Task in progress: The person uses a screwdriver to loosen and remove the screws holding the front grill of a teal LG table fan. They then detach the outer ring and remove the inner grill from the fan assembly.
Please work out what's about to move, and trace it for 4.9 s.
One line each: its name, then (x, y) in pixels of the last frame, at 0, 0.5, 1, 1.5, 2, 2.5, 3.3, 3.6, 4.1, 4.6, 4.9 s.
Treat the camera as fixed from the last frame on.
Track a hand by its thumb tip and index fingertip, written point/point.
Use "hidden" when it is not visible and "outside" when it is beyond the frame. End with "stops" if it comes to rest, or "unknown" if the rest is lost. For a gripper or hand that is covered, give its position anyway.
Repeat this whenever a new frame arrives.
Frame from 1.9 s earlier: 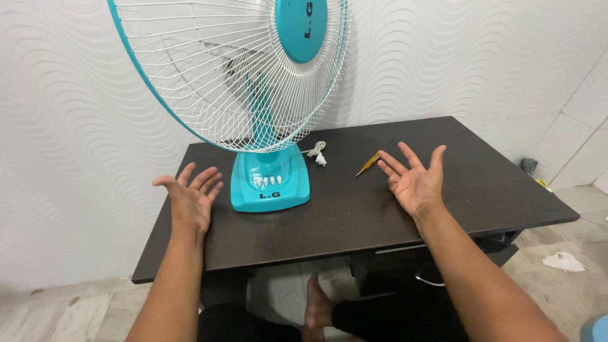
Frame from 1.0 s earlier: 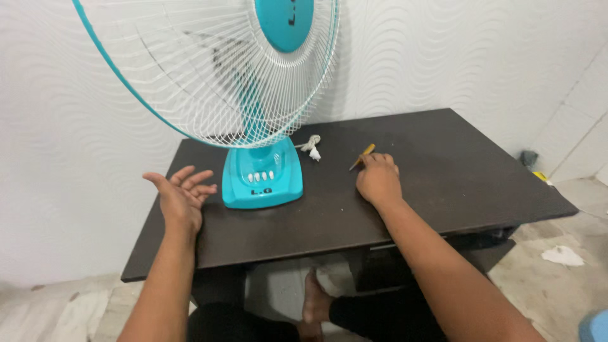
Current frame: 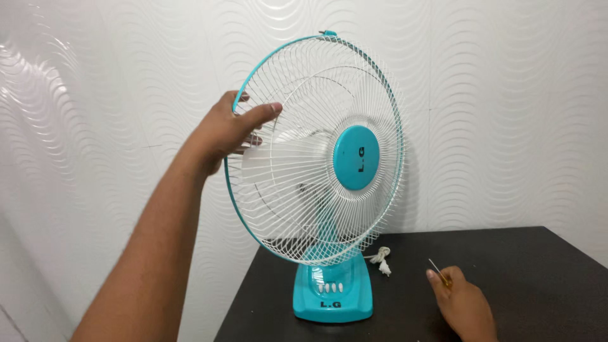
teal table fan with white grill: (323, 176) (307, 193) (277, 214) (316, 214) (361, 184) (377, 231) (357, 287) (346, 276) (349, 273) (346, 266) (349, 267)
yellow-handled screwdriver: (444, 279) (431, 297) (400, 269) (433, 194) (531, 215) hidden hidden outside outside (558, 335) (564, 313)
left hand: (279, 111)/(247, 102) (236, 181)/(212, 160) (194, 271)/(159, 245) (203, 229)/(195, 187) (270, 102)/(270, 106) (404, 90)/(380, 113) (432, 201)/(413, 200) (425, 215)/(415, 214) (415, 217)/(399, 222) (413, 216)/(405, 205) (415, 217)/(404, 206)
right hand: (434, 277)/(445, 287) (419, 287)/(424, 290) (407, 240)/(391, 239) (442, 159)/(410, 172) (504, 211)/(501, 182) (514, 335)/(522, 300) outside outside/(419, 330) outside outside/(560, 330) (569, 326)/(566, 309)

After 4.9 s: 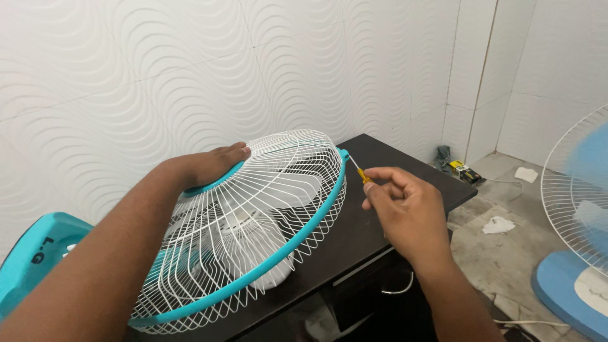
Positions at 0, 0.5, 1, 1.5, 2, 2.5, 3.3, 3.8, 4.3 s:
teal table fan with white grill: (223, 228) (227, 229) (229, 227) (233, 230) stops
yellow-handled screwdriver: (365, 178) (361, 175) (360, 174) (363, 173) (363, 173) (363, 175) (363, 174) (376, 169) (373, 174)
right hand: (369, 186)/(366, 174) (366, 183)/(362, 174) (366, 180)/(362, 173) (369, 181)/(366, 175) (368, 180)/(367, 173) (367, 183)/(367, 174) (367, 184)/(368, 170) (368, 168)/(376, 158) (365, 175)/(370, 163)

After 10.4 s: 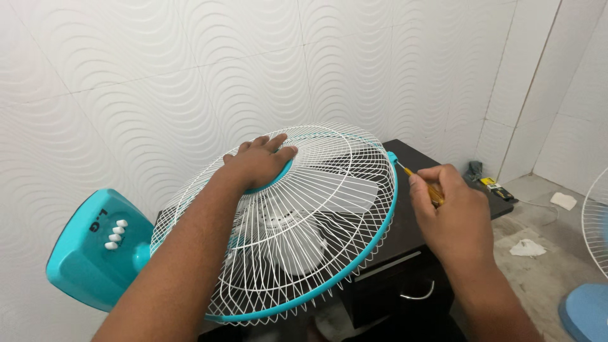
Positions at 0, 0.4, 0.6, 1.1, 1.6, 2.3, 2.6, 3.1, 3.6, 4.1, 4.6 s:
teal table fan with white grill: (269, 222) (269, 223) (267, 225) (265, 224) (267, 224) (267, 221) (267, 221) (268, 220) (267, 219) (269, 212) (275, 209)
right hand: (414, 177)/(423, 175) (407, 182)/(413, 169) (417, 172)/(427, 175) (412, 177)/(418, 168) (411, 184)/(414, 169) (410, 175)/(419, 174) (411, 181)/(416, 173) (409, 178)/(416, 171) (410, 177)/(417, 180) (412, 178)/(413, 182) (404, 183)/(409, 173)

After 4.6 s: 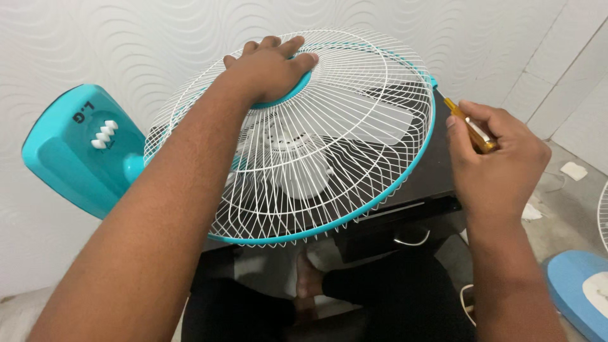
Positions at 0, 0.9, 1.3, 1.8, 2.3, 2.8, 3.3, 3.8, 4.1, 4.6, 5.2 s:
teal table fan with white grill: (283, 138) (274, 139) (274, 140) (277, 141) (274, 147) (276, 145) (277, 146) (279, 148) (280, 149) (278, 146) (274, 147)
yellow-handled screwdriver: (467, 123) (476, 120) (476, 114) (479, 111) (486, 113) (486, 105) (483, 113) (483, 123) (482, 123) (493, 117) (477, 117)
right hand: (455, 118)/(464, 107) (463, 110)/(468, 105) (465, 105)/(473, 100) (469, 100)/(477, 97) (469, 109)/(480, 93) (466, 101)/(475, 85) (466, 107)/(474, 87) (470, 118)/(481, 104) (475, 110)/(475, 112) (490, 95)/(483, 103) (462, 111)/(468, 99)

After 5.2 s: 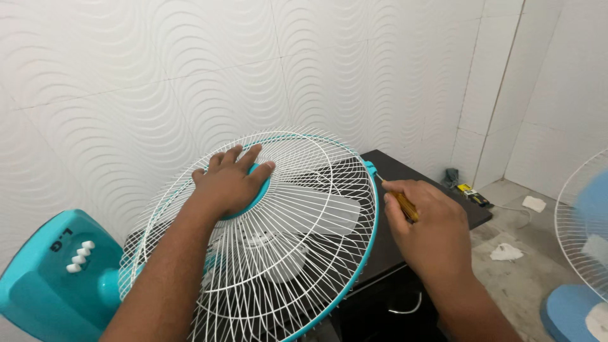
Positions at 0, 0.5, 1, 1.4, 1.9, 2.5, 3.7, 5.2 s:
yellow-handled screwdriver: (400, 199) (405, 203) (405, 190) (403, 193) (400, 198) (404, 182) (409, 179) (399, 199)
right hand: (388, 196)/(391, 185) (399, 200)/(408, 198) (404, 178)/(410, 190) (388, 190)/(390, 183) (389, 198)/(391, 184) (390, 184)/(400, 173) (399, 168)/(399, 170) (386, 192)/(386, 178)

